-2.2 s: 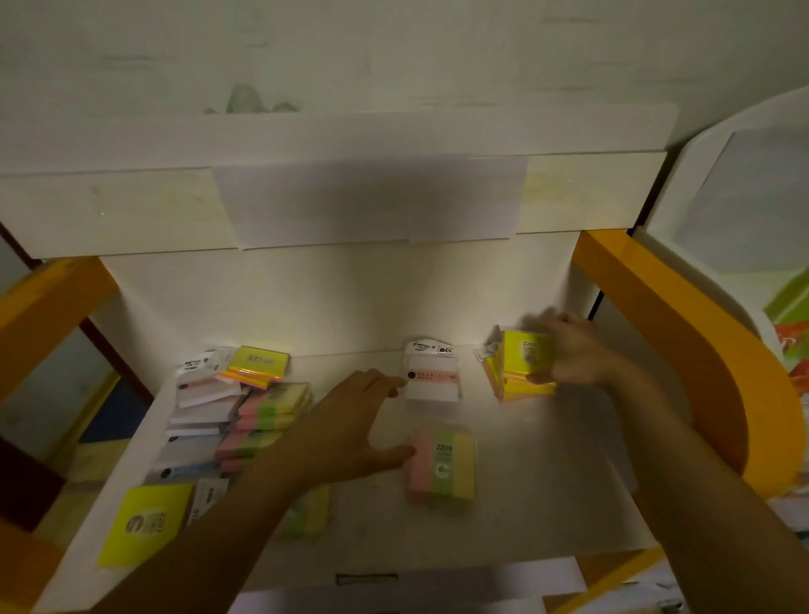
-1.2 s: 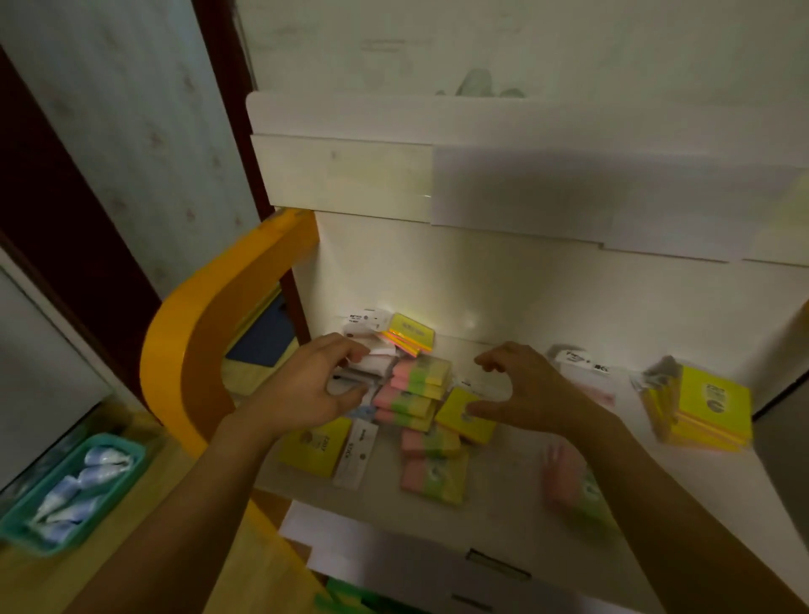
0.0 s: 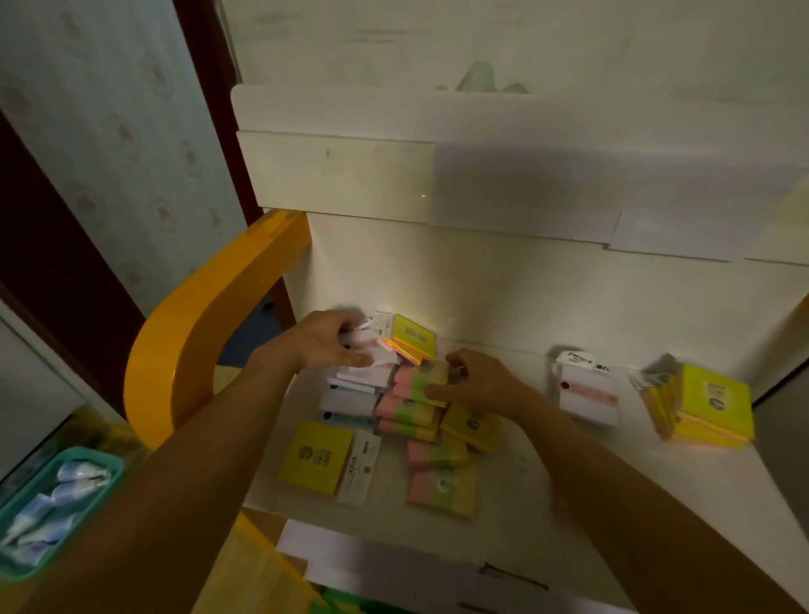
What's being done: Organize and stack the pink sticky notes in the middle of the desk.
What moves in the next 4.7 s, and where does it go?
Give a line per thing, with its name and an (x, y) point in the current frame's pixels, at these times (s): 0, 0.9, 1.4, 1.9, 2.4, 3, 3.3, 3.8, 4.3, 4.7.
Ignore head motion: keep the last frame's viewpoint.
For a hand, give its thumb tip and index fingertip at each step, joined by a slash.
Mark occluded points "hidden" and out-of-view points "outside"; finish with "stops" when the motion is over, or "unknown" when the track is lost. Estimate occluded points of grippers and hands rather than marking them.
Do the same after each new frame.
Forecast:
white sticky note pack with pink stripe: (364, 346) (362, 339) (474, 364) (523, 387) (575, 369) (603, 391) stops
pink, green and yellow sticky note pack: (421, 381) (447, 376) (626, 408) (600, 473) (587, 483) (576, 489) stops
left hand: (371, 363)/(364, 322) (358, 368)/(346, 300) (466, 401)/(468, 322) (505, 424)/(522, 342) (561, 401)/(569, 332) (589, 417)/(598, 359) (555, 392)/(566, 338) (386, 369)/(389, 326) (358, 415)/(338, 359) (358, 419)/(342, 355)
right hand: (426, 392)/(446, 364) (448, 402)/(459, 340) (639, 455)/(656, 374) (626, 522)/(636, 449) (611, 530)/(618, 448) (647, 517)/(661, 442) (606, 467)/(618, 398) (465, 408)/(474, 351) (431, 401)/(437, 346) (439, 406)/(446, 350)

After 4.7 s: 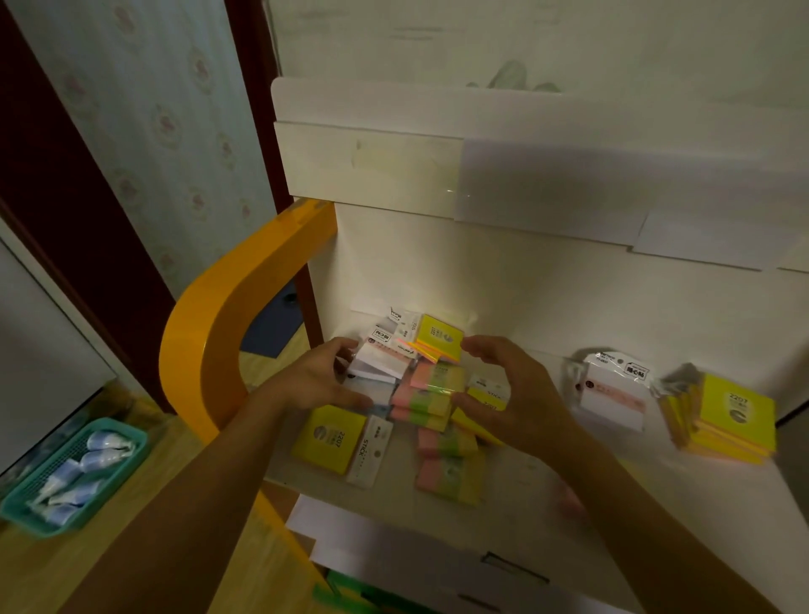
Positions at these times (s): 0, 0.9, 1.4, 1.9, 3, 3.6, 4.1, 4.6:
white sticky note pack with blue stripe: hidden (380, 343) (411, 344) (482, 347) (749, 567) (734, 571) stops
yellow sticky note pack: (479, 413) (489, 412) (490, 407) (655, 386) outside outside (773, 380) (746, 407)
left hand: (372, 404)/(360, 342) (379, 364)/(375, 302) (404, 373)/(408, 302) (473, 381)/(480, 308) outside/(750, 534) (726, 512)/(730, 450) (642, 427)/(646, 379) (617, 412)/(624, 358)
right hand: (453, 394)/(463, 342) (485, 442)/(505, 405) (490, 439)/(507, 395) (664, 444)/(673, 371) outside outside (778, 426)/(796, 359) (754, 447)/(762, 395)

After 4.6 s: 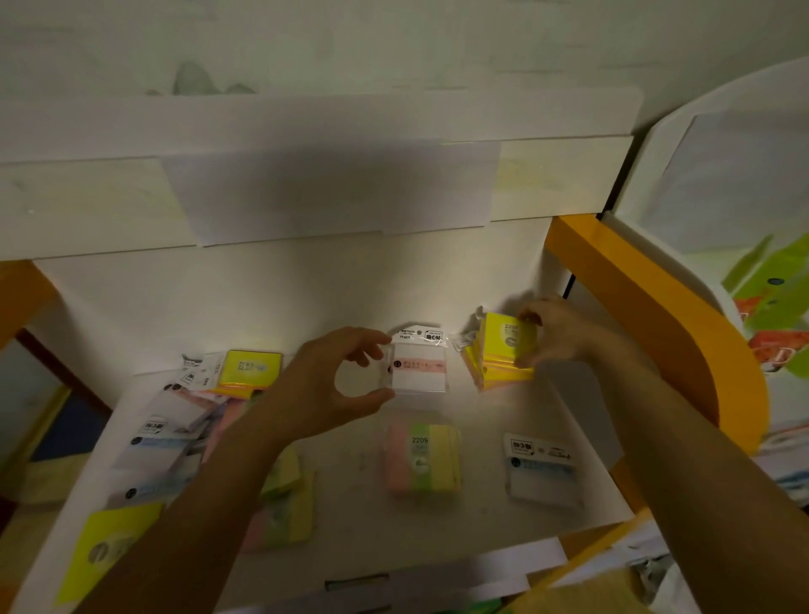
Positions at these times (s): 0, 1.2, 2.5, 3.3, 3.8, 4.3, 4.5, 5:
pink, green and yellow sticky note pack: (231, 417) (246, 416) (182, 395) (155, 412) (316, 387) (356, 383) (358, 385) (416, 402)
pink, green and yellow sticky note pack: (231, 451) (231, 451) (231, 451) (245, 402) (409, 388) (417, 454) (417, 456) (420, 468)
left hand: (394, 394)/(391, 339) (228, 419)/(227, 400) (177, 437)/(161, 367) (142, 453)/(120, 387) (308, 431)/(298, 358) (345, 427)/(340, 356) (348, 425)/(344, 356) (403, 445)/(403, 369)
right hand: (521, 368)/(519, 323) (312, 380)/(303, 327) (268, 452)/(275, 390) (262, 437)/(269, 376) (422, 433)/(419, 375) (426, 500)/(421, 433) (427, 502)/(421, 430) (469, 406)/(472, 326)

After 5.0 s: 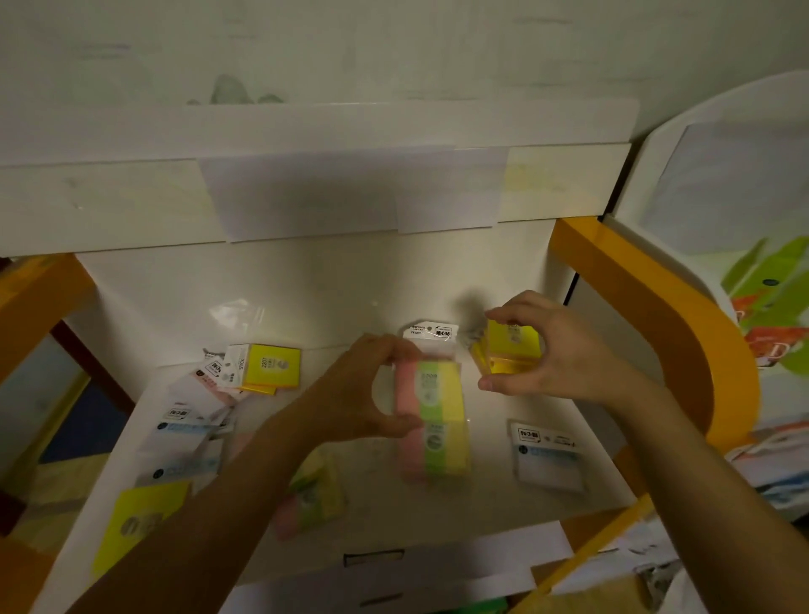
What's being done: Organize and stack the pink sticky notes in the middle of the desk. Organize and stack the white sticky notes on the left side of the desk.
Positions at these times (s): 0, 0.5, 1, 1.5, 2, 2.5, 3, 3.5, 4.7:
pink, green and yellow sticky note pack: (429, 390) (437, 437) stops
yellow sticky note pack: (137, 523) (137, 523) (137, 523) (137, 523) (137, 523) (151, 528) (137, 451) (135, 398) (119, 381)
yellow sticky note pack: (268, 366) (268, 366) (268, 366) (268, 366) (268, 366) (268, 366) (268, 366) (268, 366) (259, 342)
left hand: (418, 425)/(418, 356) (396, 409)/(394, 348) (235, 406)/(231, 382) (170, 437)/(168, 405) (140, 460)/(138, 424) (142, 580)/(180, 473) (163, 497)/(155, 417) (175, 434)/(138, 372) (172, 414)/(111, 379)
right hand: (481, 387)/(482, 316) (483, 388)/(485, 332) (369, 394)/(366, 347) (286, 426)/(282, 376) (265, 438)/(260, 386) (247, 458)/(233, 405) (269, 439)/(262, 386) (303, 397)/(298, 349) (256, 378)/(290, 339)

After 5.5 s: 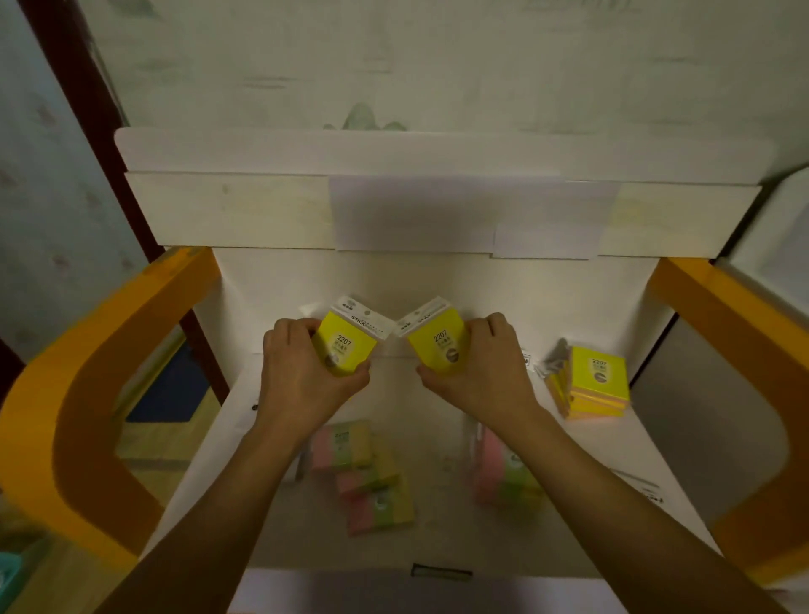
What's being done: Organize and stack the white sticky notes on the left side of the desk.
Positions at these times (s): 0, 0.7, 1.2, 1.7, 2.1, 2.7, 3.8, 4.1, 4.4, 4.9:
yellow sticky note pack: (350, 335) (376, 339) (409, 338) (430, 344) (433, 335) (601, 359) (606, 367) stops
yellow sticky note pack: (436, 334) (457, 344) (562, 343) (601, 360) (599, 357) hidden hidden hidden hidden hidden
left hand: (367, 366)/(322, 327) (391, 369)/(350, 330) (427, 365)/(381, 328) (449, 371)/(404, 335) (450, 362)/(407, 326) (629, 350)/(566, 329) (447, 317)/(429, 317) (318, 339)/(305, 336) (273, 394)/(236, 413) (300, 421)/(249, 414)
right hand: (423, 368)/(463, 340) (439, 374)/(484, 348) (536, 357)/(588, 365) (574, 361)/(622, 392) (571, 349)/(643, 355) (670, 427)/(703, 409) (521, 367)/(537, 330) (428, 369)/(436, 329) (375, 379)/(381, 340) (359, 391)/(367, 352)

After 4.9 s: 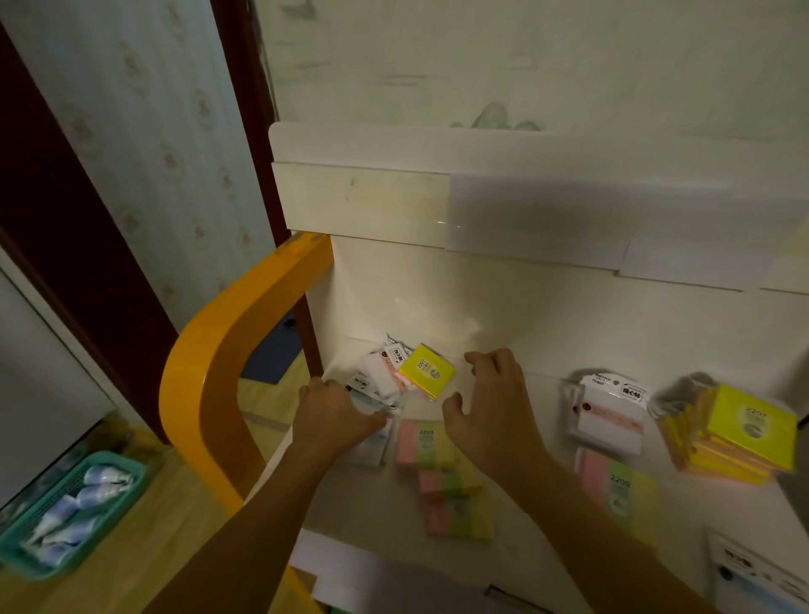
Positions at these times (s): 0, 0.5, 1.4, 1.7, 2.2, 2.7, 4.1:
white sticky note pack with blue stripe: (364, 398) (330, 369) (329, 383) (330, 362) (402, 345) (549, 389) outside
white sticky note pack with blue stripe: (368, 447) (368, 447) (360, 442) (358, 425) (448, 389) (645, 464) outside
left hand: (388, 410)/(342, 394) (351, 386)/(293, 367) (351, 402)/(291, 377) (351, 381)/(292, 358) (425, 365)/(371, 340) (571, 418)/(506, 377) outside/(724, 508)
right hand: (454, 395)/(465, 356) (395, 423)/(412, 383) (351, 478)/(371, 420) (359, 461)/(371, 393) (442, 436)/(464, 366) (643, 521)/(661, 442) outside

